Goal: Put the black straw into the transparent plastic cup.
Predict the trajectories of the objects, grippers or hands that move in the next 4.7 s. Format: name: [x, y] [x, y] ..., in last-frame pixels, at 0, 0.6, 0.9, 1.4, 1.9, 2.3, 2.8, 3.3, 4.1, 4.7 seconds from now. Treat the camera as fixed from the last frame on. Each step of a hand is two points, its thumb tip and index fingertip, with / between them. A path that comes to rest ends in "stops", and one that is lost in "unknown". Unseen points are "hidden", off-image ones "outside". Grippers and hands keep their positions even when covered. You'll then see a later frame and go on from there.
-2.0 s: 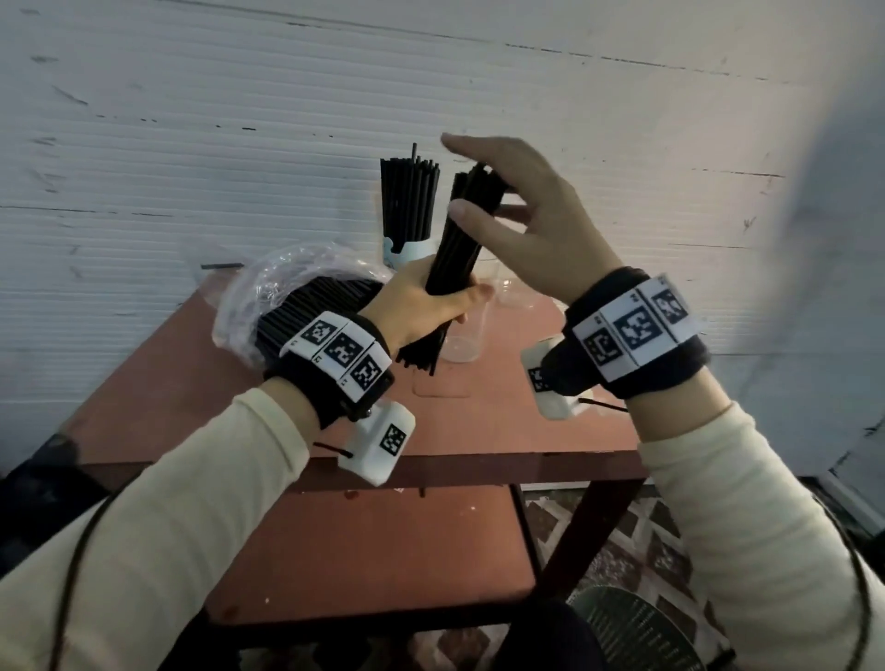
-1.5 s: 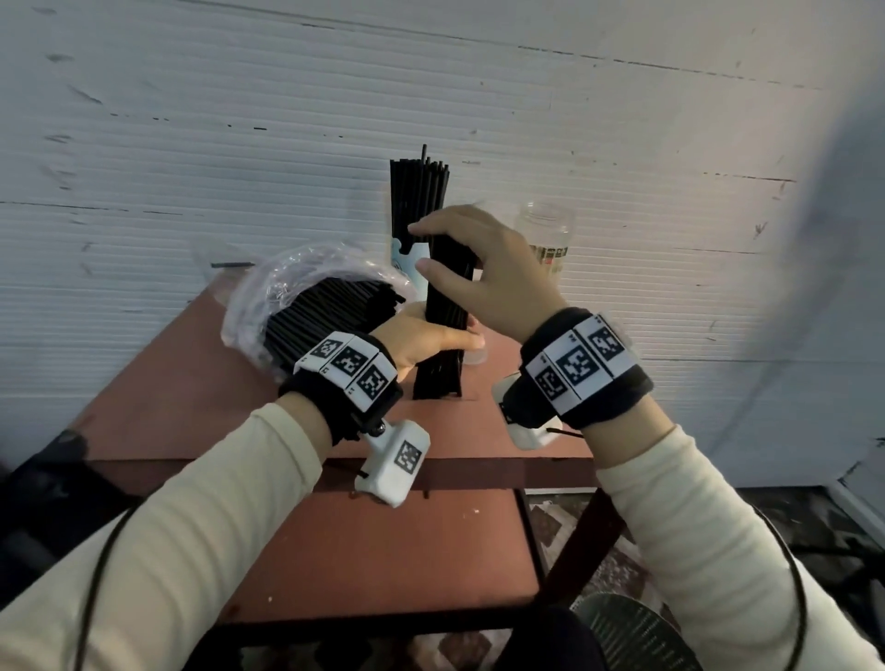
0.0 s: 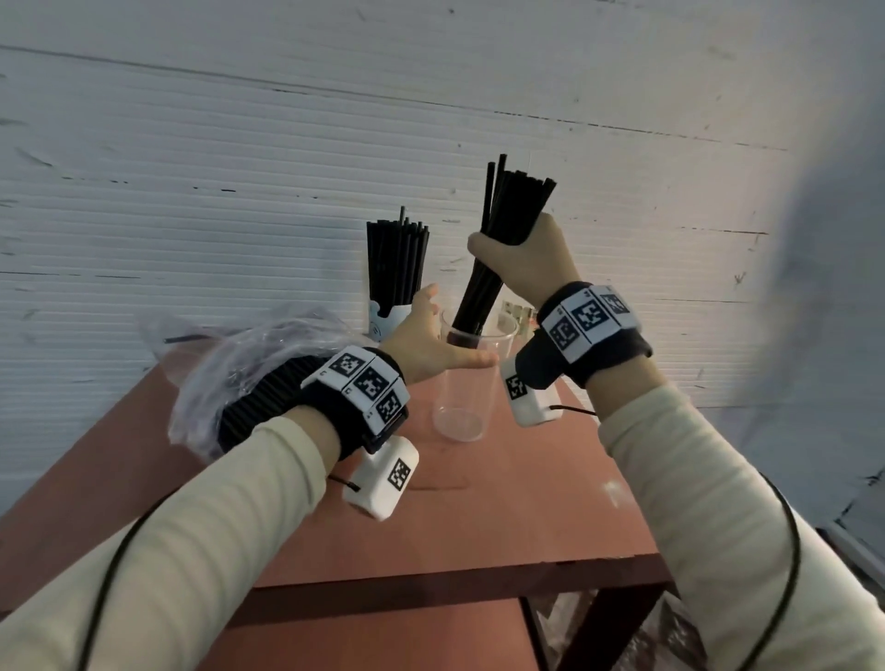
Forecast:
bunch of black straws: [496, 256] [465, 352] [447, 373] stops
bunch of black straws: hidden hidden hidden hidden [267, 399] [279, 388] [320, 383] [428, 351] [425, 414] [456, 430]
left hand: [493, 355]/[433, 288] [492, 358]/[462, 315] [409, 325]/[410, 277] [237, 393]/[283, 366] [218, 370]/[260, 338] [221, 376]/[263, 337] [269, 379]/[300, 335] [429, 371]/[429, 360] [468, 428]/[462, 415] [505, 475]/[488, 492]
right hand: [475, 239]/[512, 249] [452, 303]/[474, 290] [448, 235]/[451, 227] [257, 407]/[282, 417] [267, 412]/[246, 389] [281, 404]/[251, 384] [344, 403]/[309, 390] [422, 374]/[394, 295] [390, 354]/[385, 313] [417, 437]/[405, 360]

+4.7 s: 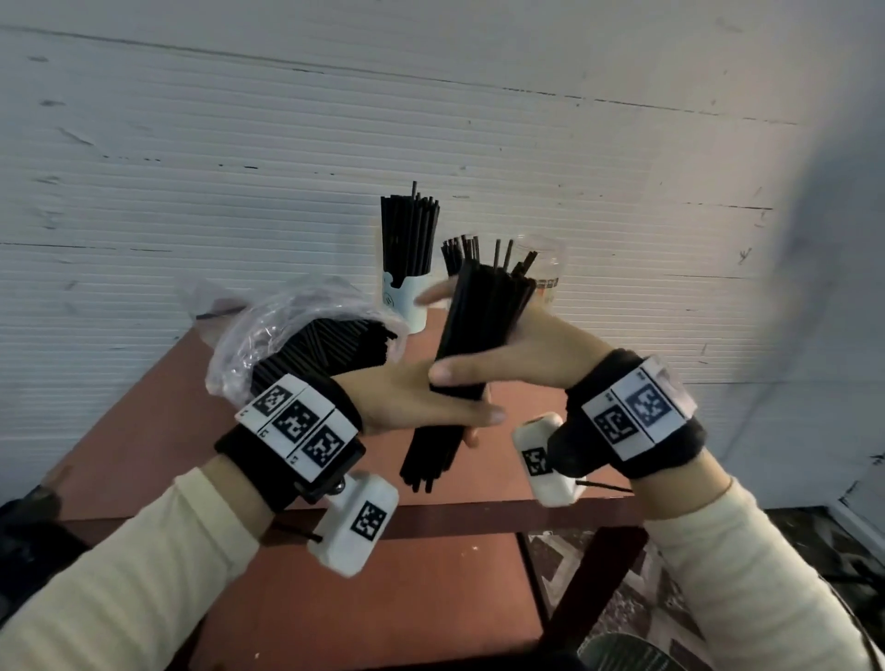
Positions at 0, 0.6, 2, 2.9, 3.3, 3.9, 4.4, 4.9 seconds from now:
bunch of black straws: [462, 371] [566, 197] hidden hidden hidden hidden hidden hidden
bunch of black straws: hidden hidden hidden hidden hidden [297, 367] [322, 352] [403, 349]
left hand: [504, 412]/[489, 426] [512, 323]/[429, 251] [505, 319]/[479, 275] [380, 264]/[391, 253] [270, 340]/[301, 320] [270, 328]/[287, 302] [270, 330]/[288, 303] [395, 388]/[411, 330]
right hand: [427, 372]/[417, 311] [547, 168]/[557, 170] [493, 206]/[478, 180] [423, 248]/[412, 248] [290, 363]/[297, 360] [303, 379]/[279, 363] [330, 372]/[298, 362] [414, 374]/[376, 358]

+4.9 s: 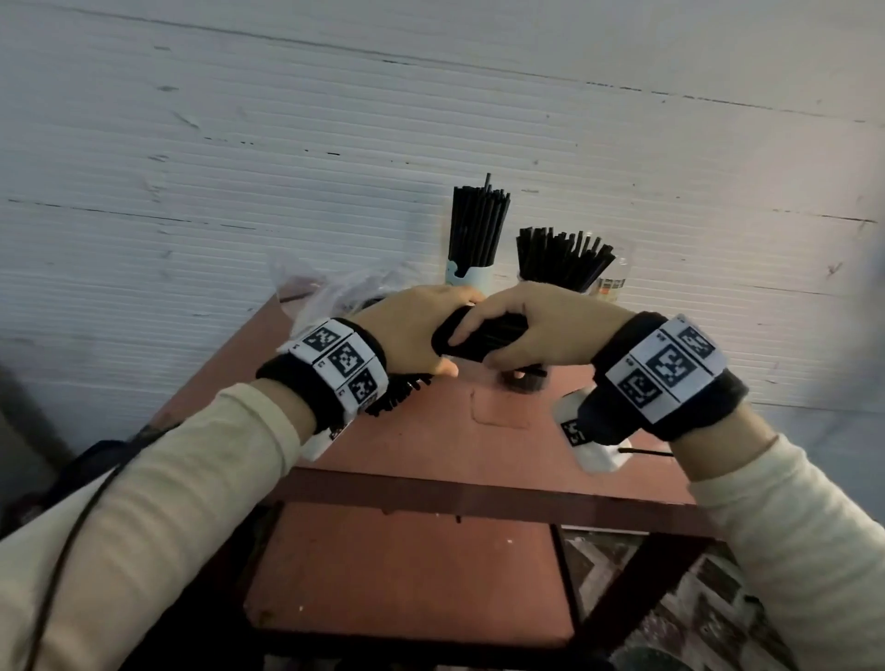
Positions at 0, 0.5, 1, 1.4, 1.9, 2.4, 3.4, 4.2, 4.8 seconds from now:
bunch of black straws: [474, 333] [521, 300] [502, 344] [520, 332] [624, 230] [607, 203] hidden hidden hidden
left hand: [462, 371]/[481, 317] [552, 328]/[535, 334] [533, 380]/[526, 365] [558, 365]/[532, 375] [589, 346]/[530, 248] [563, 308]/[548, 261] [566, 311]/[546, 268] [454, 276]/[471, 251] [332, 312]/[367, 291]
right hand: [486, 358]/[451, 339] [534, 229]/[548, 166] [494, 283]/[481, 260] [508, 283]/[527, 233] [589, 216]/[595, 225] [590, 180]/[600, 184] [544, 222]/[528, 189] [504, 242]/[493, 241] [349, 356]/[369, 322]

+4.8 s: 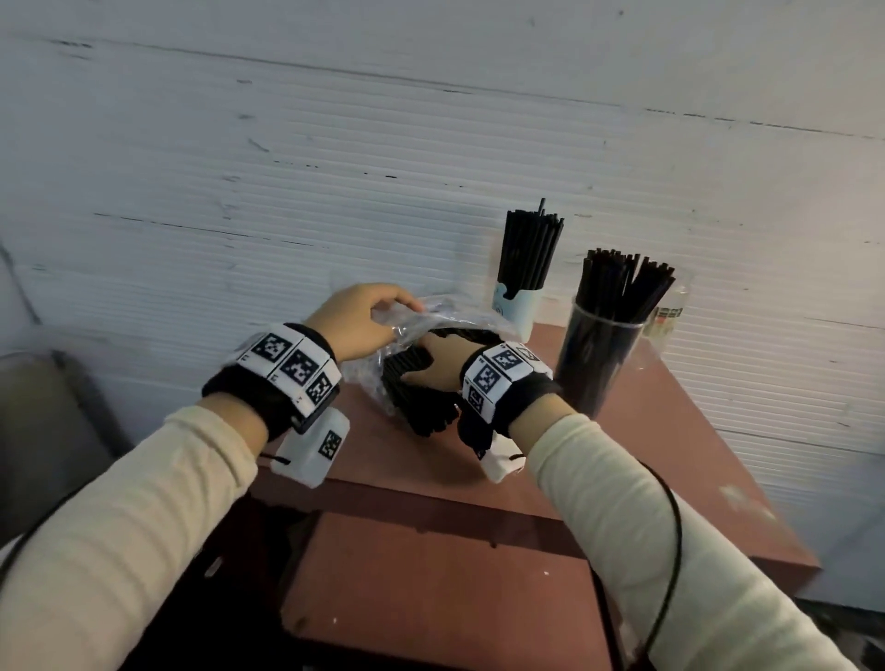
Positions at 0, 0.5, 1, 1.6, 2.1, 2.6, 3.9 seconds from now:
bunch of black straws: hidden [424, 362] [441, 348] [504, 358] [598, 312] [583, 382] [690, 272]
left hand: [389, 331]/[424, 312] [393, 328]/[421, 304] [394, 328]/[420, 302] [489, 378]/[498, 312] [593, 340]/[578, 340] [648, 378]/[618, 374] [665, 367]/[621, 297]
right hand: [402, 374]/[420, 341] [424, 379]/[405, 354] [445, 362]/[419, 347] [532, 380]/[499, 360] [639, 299]/[621, 244] [596, 315]/[576, 294] [641, 267]/[657, 277]

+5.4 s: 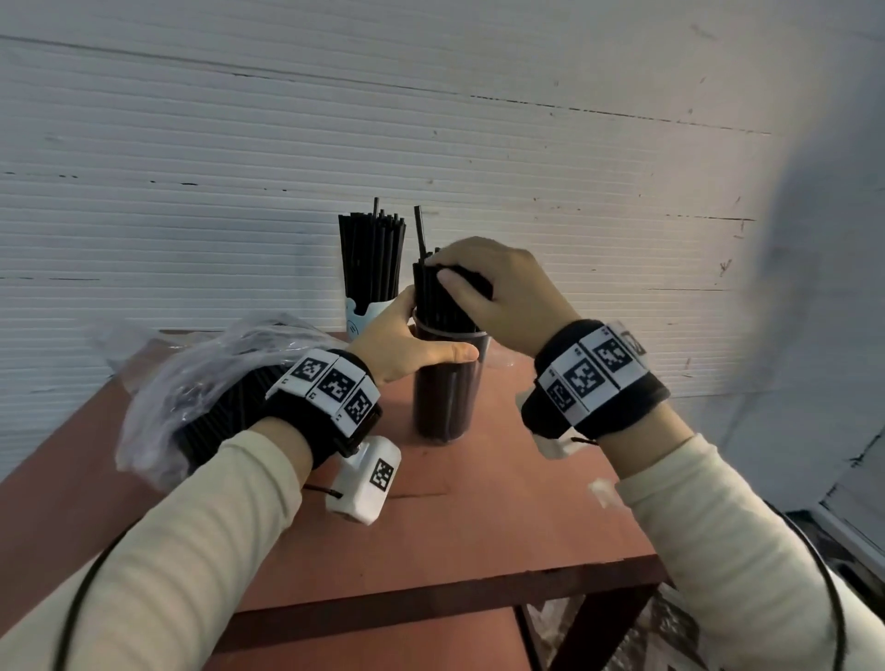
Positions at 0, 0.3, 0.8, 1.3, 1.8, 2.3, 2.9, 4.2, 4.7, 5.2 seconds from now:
bunch of black straws: hidden hidden hidden hidden hidden [247, 424] [277, 401] [413, 340] [404, 398] [412, 388]
left hand: [475, 351]/[448, 295] [477, 351]/[445, 296] [475, 348]/[445, 307] [339, 322]/[354, 283] [186, 396]/[242, 373] [172, 391]/[235, 360] [182, 389]/[240, 355] [451, 363]/[432, 365] [453, 414]/[444, 406] [464, 430]/[444, 459]
right hand: [448, 264]/[431, 254] [427, 245]/[415, 182] [455, 290]/[439, 250] [390, 301]/[377, 305] [218, 448]/[254, 397] [242, 454]/[219, 417] [272, 423]/[240, 400] [422, 278]/[433, 190] [370, 345]/[356, 290] [368, 383]/[402, 273]

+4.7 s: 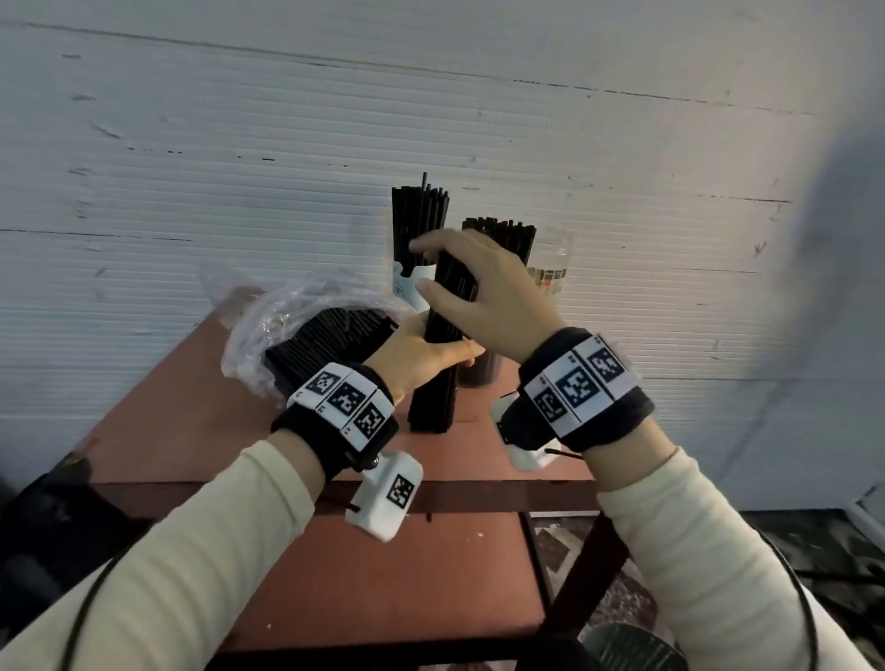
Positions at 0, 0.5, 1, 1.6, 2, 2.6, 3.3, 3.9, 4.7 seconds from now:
bunch of black straws: [444, 336] [451, 324] [533, 222] [543, 178] [531, 193] [530, 191] [519, 207] [506, 228] [486, 267]
left hand: [484, 347]/[477, 343] [492, 355]/[475, 376] [518, 319]/[475, 256] [506, 304]/[485, 259] [505, 309]/[497, 264] [495, 273]/[482, 256] [478, 282]/[482, 264] [493, 313]/[471, 259] [495, 312]/[473, 262]
right hand: [423, 279]/[413, 238] [423, 301]/[450, 224] [481, 231]/[489, 235] [514, 162]/[523, 170] [503, 179]/[515, 186] [498, 177]/[511, 188] [487, 197]/[506, 212] [502, 167]/[545, 104] [494, 235]/[489, 222]

